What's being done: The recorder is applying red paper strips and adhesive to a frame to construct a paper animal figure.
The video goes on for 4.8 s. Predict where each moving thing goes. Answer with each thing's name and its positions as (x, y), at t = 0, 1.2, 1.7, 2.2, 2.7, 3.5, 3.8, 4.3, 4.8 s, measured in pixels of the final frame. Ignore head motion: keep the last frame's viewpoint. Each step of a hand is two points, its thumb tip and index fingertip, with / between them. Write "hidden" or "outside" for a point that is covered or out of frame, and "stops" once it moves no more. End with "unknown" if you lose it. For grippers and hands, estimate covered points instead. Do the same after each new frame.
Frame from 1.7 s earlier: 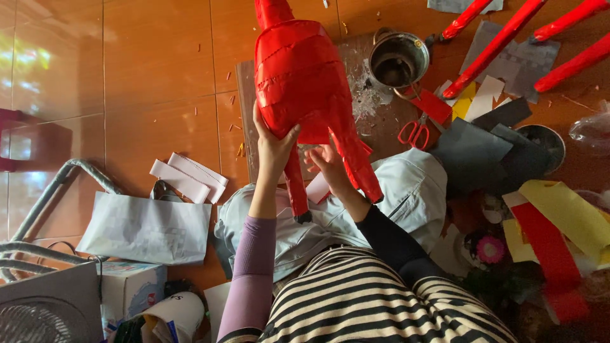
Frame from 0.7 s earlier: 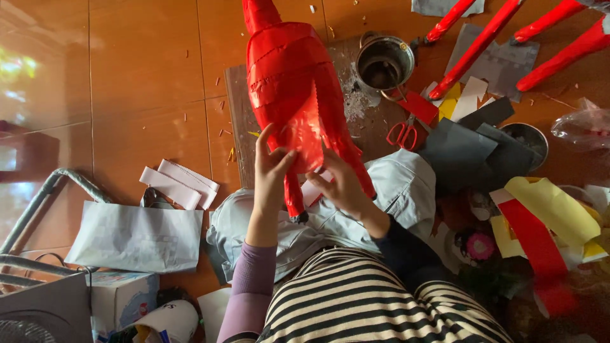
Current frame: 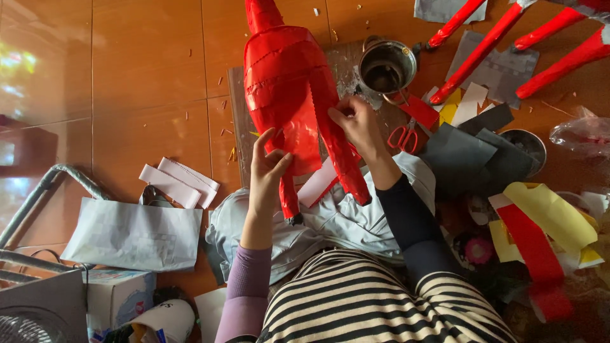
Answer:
short red paper piece: (299, 138) (261, 115) (278, 172) (366, 147) (385, 162) (395, 162) stops
long red paper strip: (317, 183) (317, 183) (317, 183) (317, 183) (316, 170) (324, 173) (322, 148) (305, 160) (315, 171)
thin glue brush: (399, 90) (399, 90) (399, 90) hidden hidden (388, 75) (373, 75) (357, 88) (328, 176)
left hand: (291, 157)/(275, 128) (245, 130)/(227, 100) (271, 194)/(256, 162) (336, 196)/(347, 170) (318, 193)/(314, 181) (318, 150)/(304, 133) (314, 146)/(301, 129) (292, 209)/(284, 195) (327, 199)/(322, 187)
right hand: (332, 111)/(337, 111) (335, 118)/(336, 110) (349, 150)/(344, 142) (425, 185)/(417, 167) (409, 189)/(414, 177) (397, 102)/(399, 97) (390, 101)/(388, 96) (405, 166)/(398, 150) (352, 209)/(348, 198)

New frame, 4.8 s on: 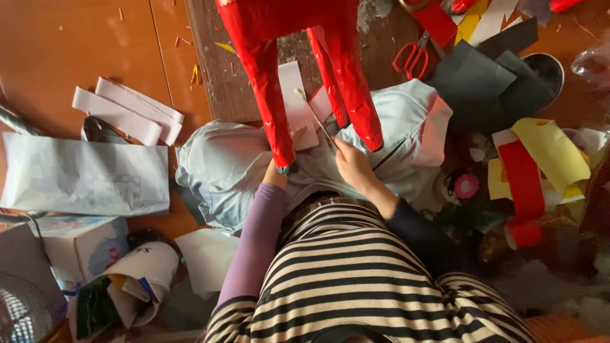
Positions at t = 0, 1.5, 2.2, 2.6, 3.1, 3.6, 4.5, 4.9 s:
long red paper strip: (296, 105) (286, 90) (287, 88) (285, 105) (240, 129) (256, 138) (275, 23) (257, 22)
thin glue brush: (316, 116) (316, 131) (320, 127) (405, 33) (373, 18) stops
left hand: (309, 137)/(302, 121) (298, 133)/(305, 127) (289, 127)/(304, 127) (286, 123)/(302, 124) (232, 138)/(242, 132) (230, 162)/(257, 169) (181, 41)/(193, 50) (165, 31)/(184, 45)
right hand: (337, 150)/(333, 136) (337, 155)/(332, 145) (337, 158)/(334, 154) (406, 107)/(410, 87) (382, 55)/(381, 33) (279, 161)/(272, 159) outside/(356, 13) outside/(331, 1)

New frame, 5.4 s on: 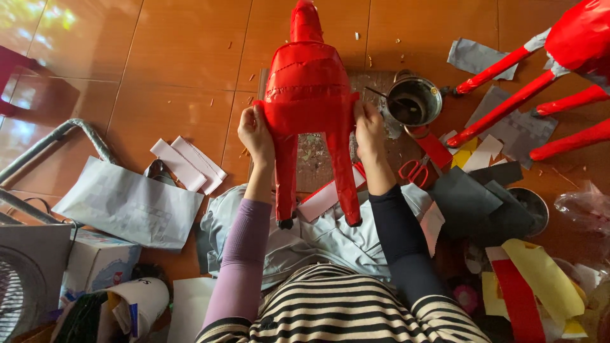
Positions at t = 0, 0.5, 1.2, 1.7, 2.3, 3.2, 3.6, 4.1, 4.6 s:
red paper animal figure: (308, 91) (306, 93) (301, 93) (306, 98) (308, 99) (299, 83) (304, 77) (312, 92) (312, 92)
short red paper piece: (432, 227) (432, 227) (432, 227) (432, 227) (432, 227) (432, 227) (450, 206) (399, 193) (315, 135)
long red paper strip: (307, 116) (301, 120) (294, 120) (298, 124) (297, 123) hidden hidden hidden hidden
left hand: (256, 105)/(262, 110) (255, 109)/(261, 114) (256, 113)/(278, 109) (257, 115)/(278, 109) (257, 114)/(279, 112) (285, 131)/(299, 133) (295, 117)/(308, 118) (248, 128)/(245, 115) (295, 138)/(296, 127)
right hand: (358, 102)/(352, 111) (349, 106)/(346, 115) (342, 108)/(320, 110) (343, 118)/(341, 96) (350, 116)/(328, 107) (441, 192)/(441, 184) (438, 240)/(441, 226) (410, 190)/(409, 185) (328, 113)/(329, 121)

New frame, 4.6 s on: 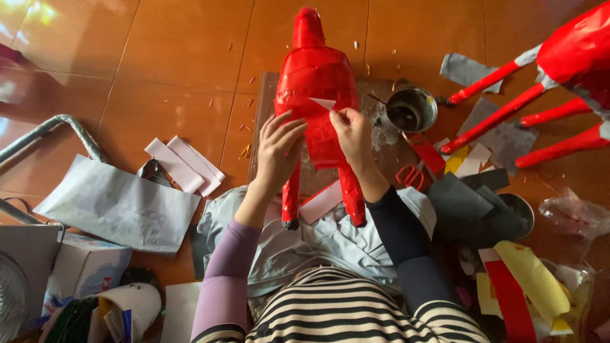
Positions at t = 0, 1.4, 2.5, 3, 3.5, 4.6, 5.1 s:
red paper animal figure: (316, 91) (321, 90) (323, 93) (333, 95) (327, 90) (258, 59) (259, 58)
short red paper piece: (323, 133) (323, 121) (325, 127) (330, 123) (323, 114) hidden hidden
left hand: (301, 136)/(303, 125) (312, 125)/(305, 90) (314, 138)/(274, 92) (323, 139)/(282, 97) (320, 134)/(273, 97) (255, 96)/(257, 90) (256, 100)/(258, 95)
right hand: (332, 111)/(333, 119) (342, 88)/(366, 59) (316, 170)/(315, 159) (327, 152)/(327, 138) (321, 130)/(318, 128) (276, 74)/(268, 72) (276, 69)/(270, 68)

